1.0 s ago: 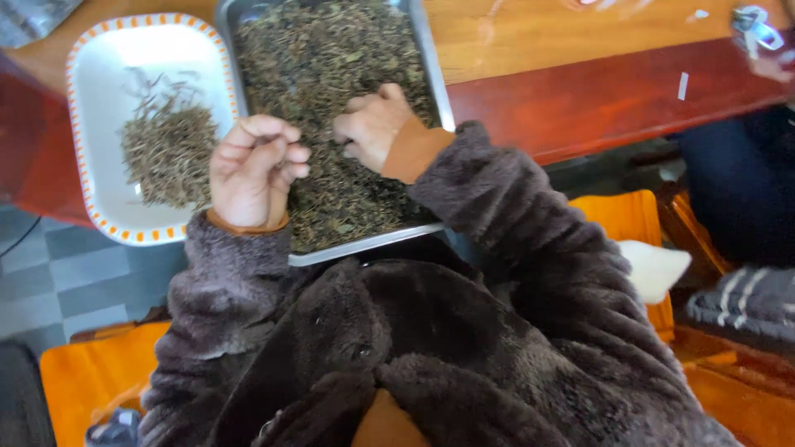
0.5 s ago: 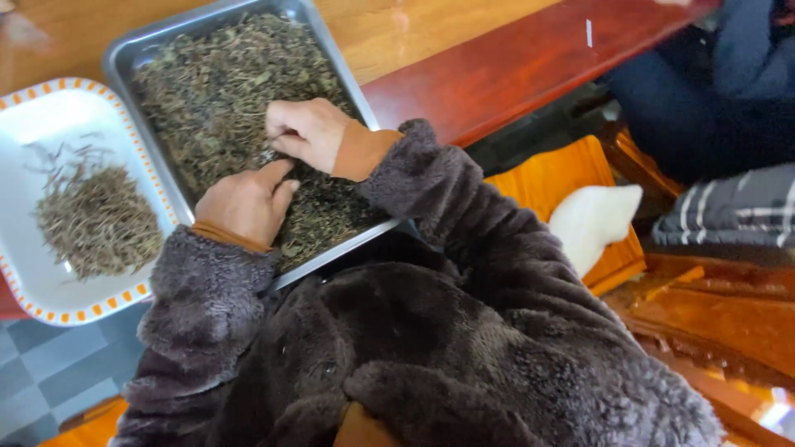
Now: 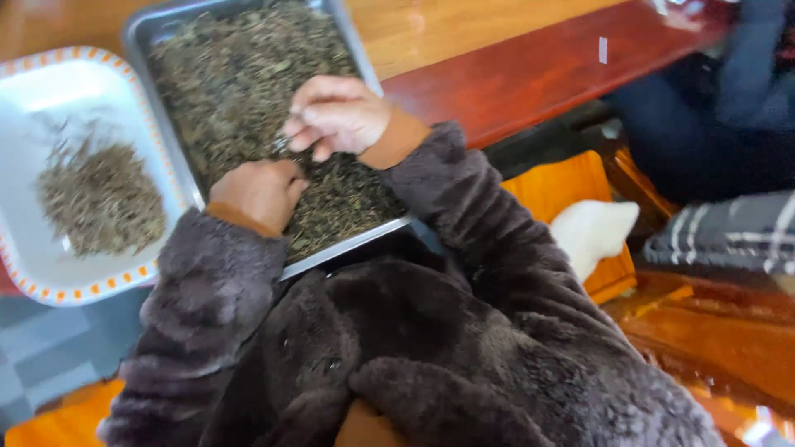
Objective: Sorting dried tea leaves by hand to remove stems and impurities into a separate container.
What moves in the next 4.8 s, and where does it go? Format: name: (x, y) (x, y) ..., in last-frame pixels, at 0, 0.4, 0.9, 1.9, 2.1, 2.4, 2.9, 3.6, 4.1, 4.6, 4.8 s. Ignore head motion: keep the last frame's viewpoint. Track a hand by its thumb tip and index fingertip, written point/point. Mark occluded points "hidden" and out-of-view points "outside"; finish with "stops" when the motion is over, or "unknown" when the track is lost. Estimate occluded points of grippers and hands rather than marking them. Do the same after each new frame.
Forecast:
left hand: (299, 181)/(294, 180) (296, 181)/(293, 176) (265, 155)/(263, 158) (198, 156)/(196, 142) (221, 153)/(218, 143) (253, 172)/(257, 168) (269, 185)/(269, 182) (279, 174)/(278, 170) (324, 178)/(315, 182) (268, 154)/(270, 156) (259, 154)/(266, 152)
right hand: (301, 114)/(295, 107) (288, 142)/(284, 136) (301, 151)/(304, 149) (264, 150)/(268, 151) (271, 140)/(278, 141) (276, 162)/(274, 164) (278, 157)/(281, 155) (313, 129)/(300, 124) (328, 128)/(326, 126) (318, 165)/(320, 167) (319, 178)/(316, 179)

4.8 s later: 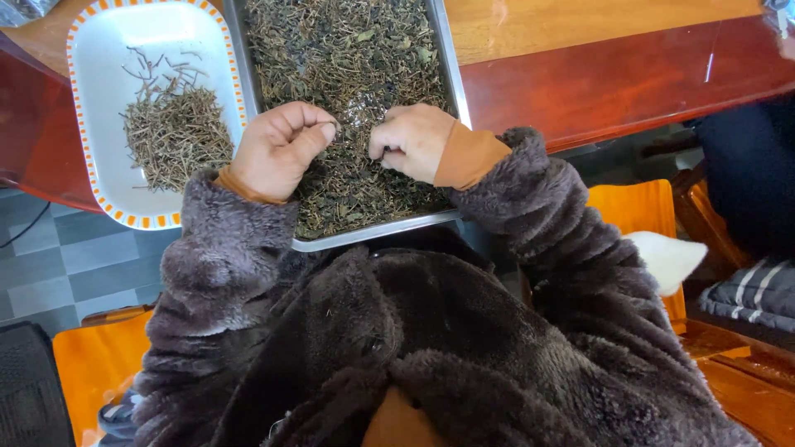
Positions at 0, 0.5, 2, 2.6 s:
left hand: (331, 125)/(337, 125) (295, 114)/(309, 120) (274, 109)/(283, 116) (317, 126)/(315, 130)
right hand: (380, 159)/(377, 160) (388, 129)/(385, 132) (352, 130)/(357, 133) (361, 118)/(362, 121)

